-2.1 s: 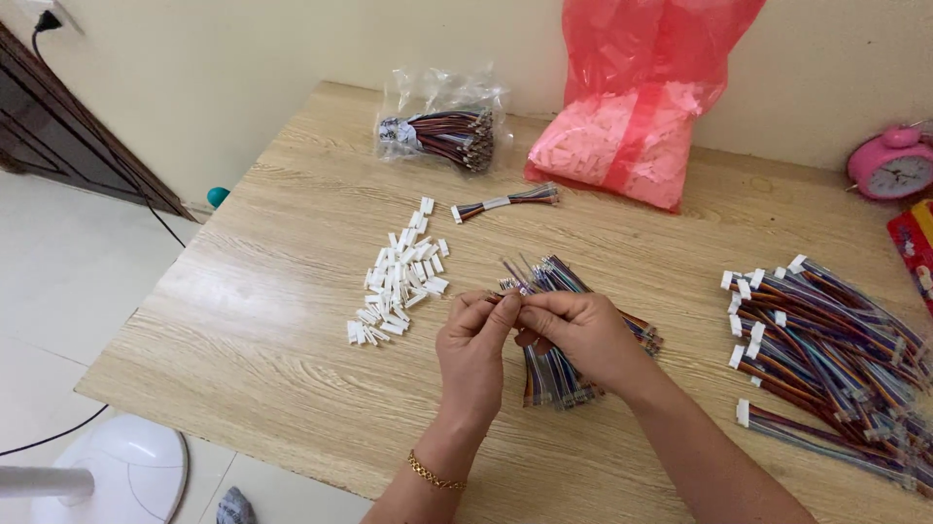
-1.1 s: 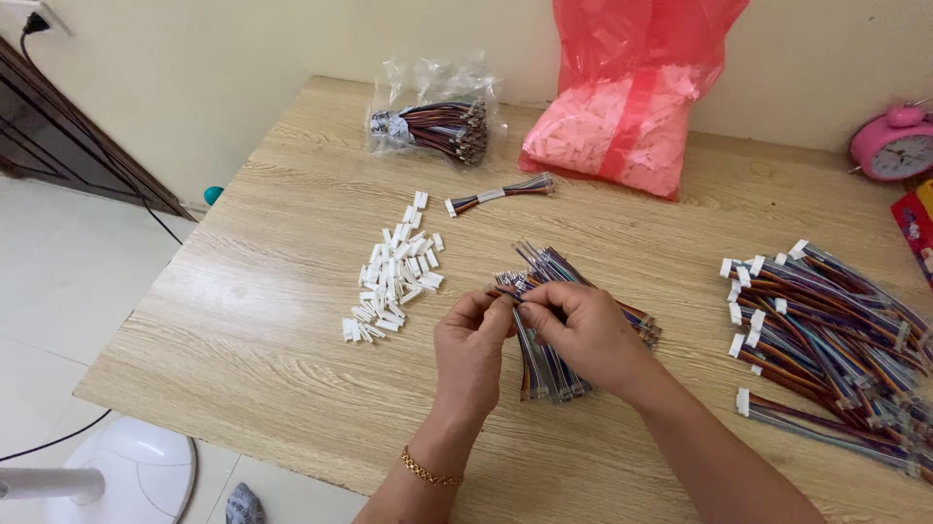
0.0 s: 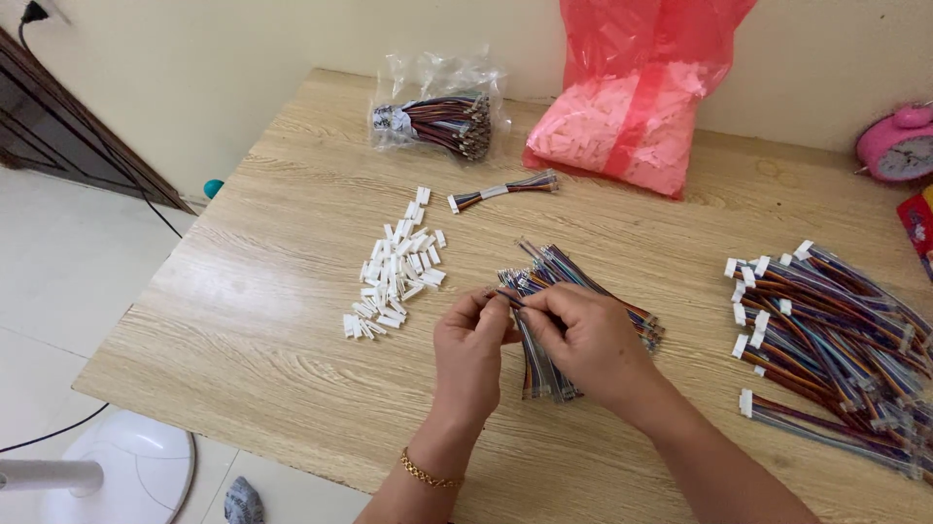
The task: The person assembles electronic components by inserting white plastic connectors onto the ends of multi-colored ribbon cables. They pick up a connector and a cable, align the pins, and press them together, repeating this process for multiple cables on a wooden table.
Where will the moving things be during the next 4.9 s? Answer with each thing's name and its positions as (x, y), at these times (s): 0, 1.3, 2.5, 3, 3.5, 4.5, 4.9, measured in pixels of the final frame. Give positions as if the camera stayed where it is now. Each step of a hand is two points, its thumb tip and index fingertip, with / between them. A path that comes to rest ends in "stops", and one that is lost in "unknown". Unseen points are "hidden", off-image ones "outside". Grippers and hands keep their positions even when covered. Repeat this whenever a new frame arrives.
multi-colored ribbon cable: (574, 306) (580, 308) (583, 308) (582, 311) (589, 307) (599, 291) (591, 308)
white plastic connector: hidden hidden hidden hidden hidden (501, 286) (521, 321)
left hand: (499, 297)/(511, 296) (509, 296)/(522, 290) (504, 300)/(517, 308) (507, 303)/(521, 306) (492, 275)/(505, 279) (501, 286)/(505, 279) (515, 325)/(521, 308)
right hand: (527, 314)/(530, 307) (530, 310)/(519, 318) (534, 313)/(530, 316) (531, 315)/(525, 311) (539, 301)/(538, 305) (549, 289)/(546, 296) (535, 309)/(526, 315)

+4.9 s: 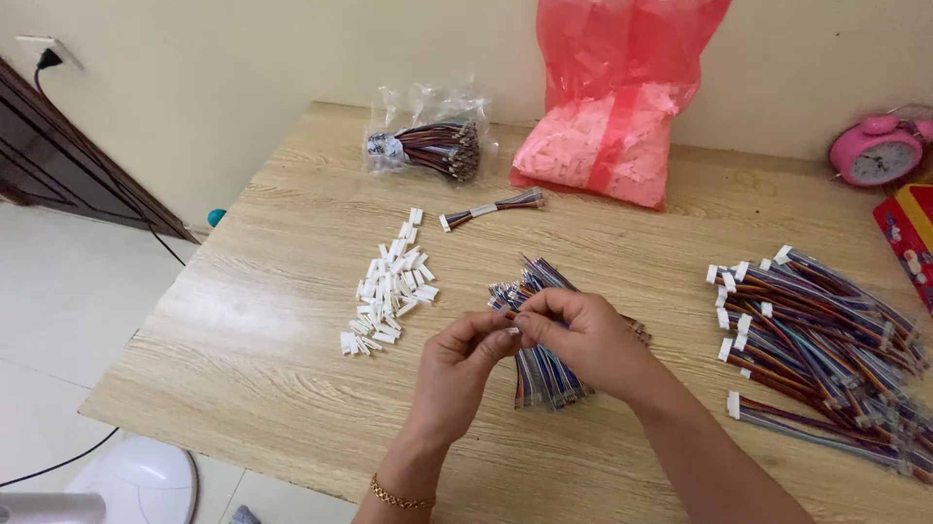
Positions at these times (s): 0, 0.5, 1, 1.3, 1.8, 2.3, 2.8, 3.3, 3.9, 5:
multi-colored ribbon cable: (577, 317) (575, 325) (593, 325) (594, 328) (597, 329) (602, 330) stops
white plastic connector: (512, 332) (491, 327) (492, 317) (494, 322) (499, 327) (503, 327) stops
left hand: (506, 335)/(512, 319) (485, 326)/(482, 311) (480, 322)/(483, 297) (485, 326)/(491, 300) (486, 329)/(497, 304) (490, 327)/(502, 310) (494, 331)/(504, 310) stops
right hand: (524, 320)/(516, 326) (517, 326)/(515, 333) (531, 339)/(539, 337) (532, 341)/(542, 337) (531, 347)/(545, 344) (535, 345)/(545, 342) (536, 348)/(545, 346) stops

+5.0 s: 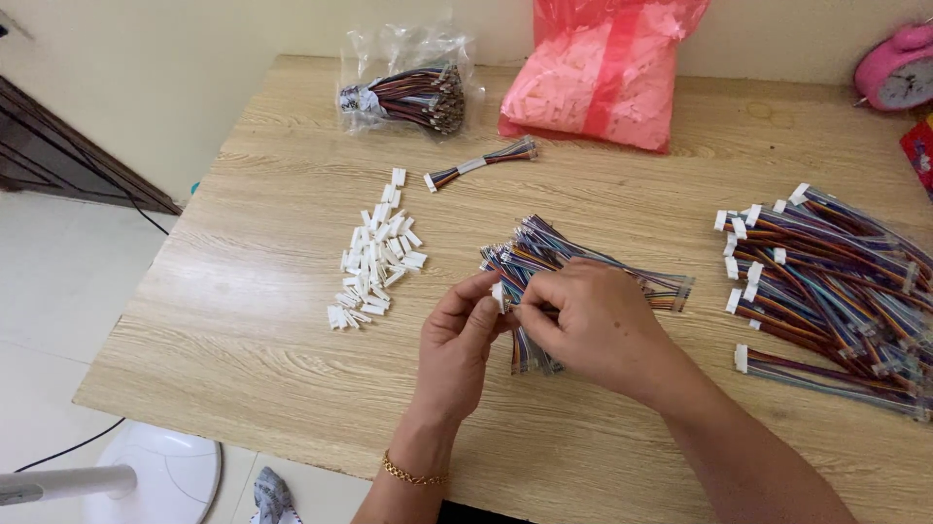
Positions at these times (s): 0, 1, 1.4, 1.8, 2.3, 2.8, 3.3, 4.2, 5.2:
multi-colored ribbon cable: (601, 291) (603, 290) (587, 289) (589, 289) (578, 288) (584, 291) (581, 284) (543, 286) (455, 250)
white plastic connector: (499, 297) (501, 297) (498, 292) (507, 296) (498, 293) (501, 297) (496, 300) (457, 288) hidden
left hand: (489, 302)/(496, 276) (494, 303)/(500, 280) (492, 297)/(496, 273) (501, 305)/(510, 293) (495, 299)/(502, 290) (496, 303)/(503, 293) (497, 312)/(504, 304) (451, 293)/(462, 290) (510, 278)/(503, 267)
right hand: (527, 314)/(540, 314) (524, 309)/(537, 310) (522, 305)/(527, 302) (522, 312)/(528, 308) (516, 312)/(529, 313) (520, 313)/(527, 314) (515, 311)/(521, 314) (599, 256)/(593, 231) (529, 261)/(528, 269)

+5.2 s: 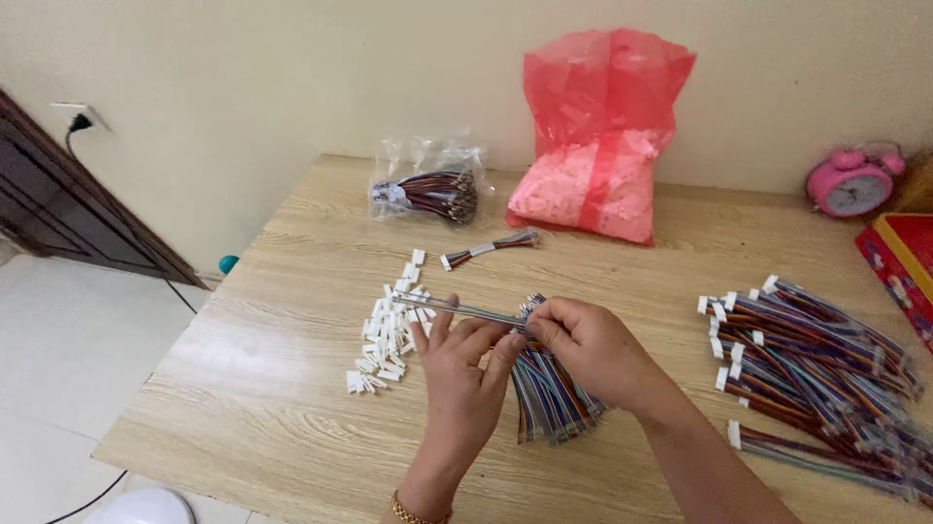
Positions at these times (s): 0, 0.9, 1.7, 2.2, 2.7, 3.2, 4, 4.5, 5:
multi-colored ribbon cable: (469, 311) (500, 340) (510, 342) (529, 354) (538, 363) (545, 361) (552, 366) (557, 370) (560, 366)
white plastic connector: hidden (422, 327) (468, 328) hidden hidden hidden (500, 333) (498, 350) (495, 350)
left hand: (517, 338)/(511, 329) (482, 322)/(490, 333) (502, 340)/(512, 338) (503, 342)/(514, 343) (474, 333)/(509, 343) (501, 339)/(512, 341) (488, 343)/(495, 335) (490, 349)/(499, 344) (488, 345)/(496, 348)
right hand: (533, 324)/(532, 333) (563, 340)/(560, 348) (519, 347)/(512, 337) (528, 354)/(528, 360) (525, 345)/(526, 354) (524, 348)/(529, 356) (525, 342)/(524, 348) (528, 343)/(527, 350) (520, 358)/(533, 358)

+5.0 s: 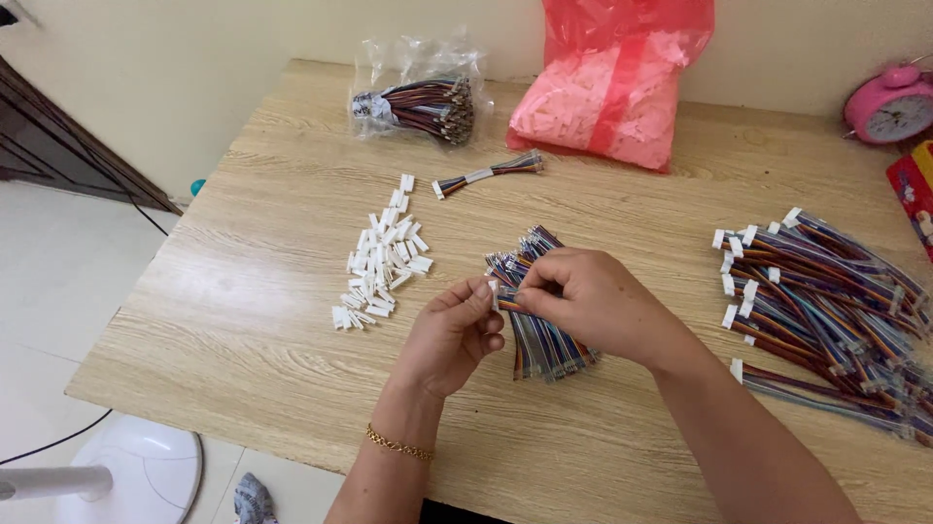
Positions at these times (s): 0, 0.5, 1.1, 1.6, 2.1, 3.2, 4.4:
multi-colored ribbon cable: (563, 310) (568, 312) (575, 310) (590, 310) (587, 308) (591, 311) (594, 315)
white plastic connector: (493, 293) (500, 294) (500, 290) (503, 290) (501, 288) (506, 289) (512, 295)
left hand: (484, 287)/(494, 291) (488, 289)/(503, 293) (486, 285)/(498, 299) (488, 287)/(499, 298) (490, 289)/(505, 294) (502, 294)/(515, 286) (504, 296)/(516, 292)

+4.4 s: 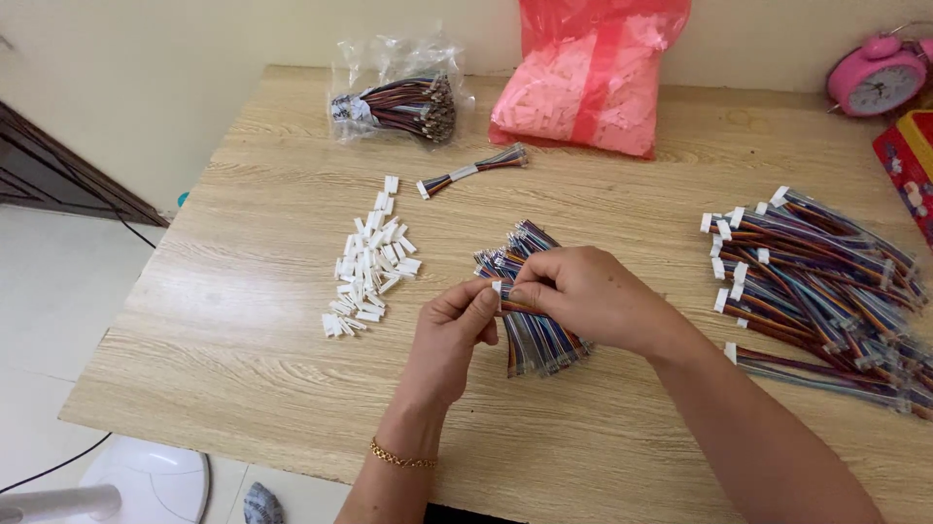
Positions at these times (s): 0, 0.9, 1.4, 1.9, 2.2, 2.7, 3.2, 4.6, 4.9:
multi-colored ribbon cable: (580, 306) (791, 233) stops
white plastic connector: (497, 291) (706, 196) (720, 207) stops
multi-colored ribbon cable: hidden (567, 253) (552, 254) (536, 215) (545, 131) (535, 242) (437, 271) (423, 278) (438, 279)
left hand: (492, 292)/(504, 286) (570, 417)/(584, 404) unknown
right hand: (514, 295)/(526, 300) (710, 209)/(727, 214) (606, 314)/(614, 282) (627, 227)/(620, 218) (648, 167)/(639, 162) (630, 227)/(615, 231) (565, 248)/(535, 276) (538, 288)/(535, 294) (555, 288)/(549, 291)

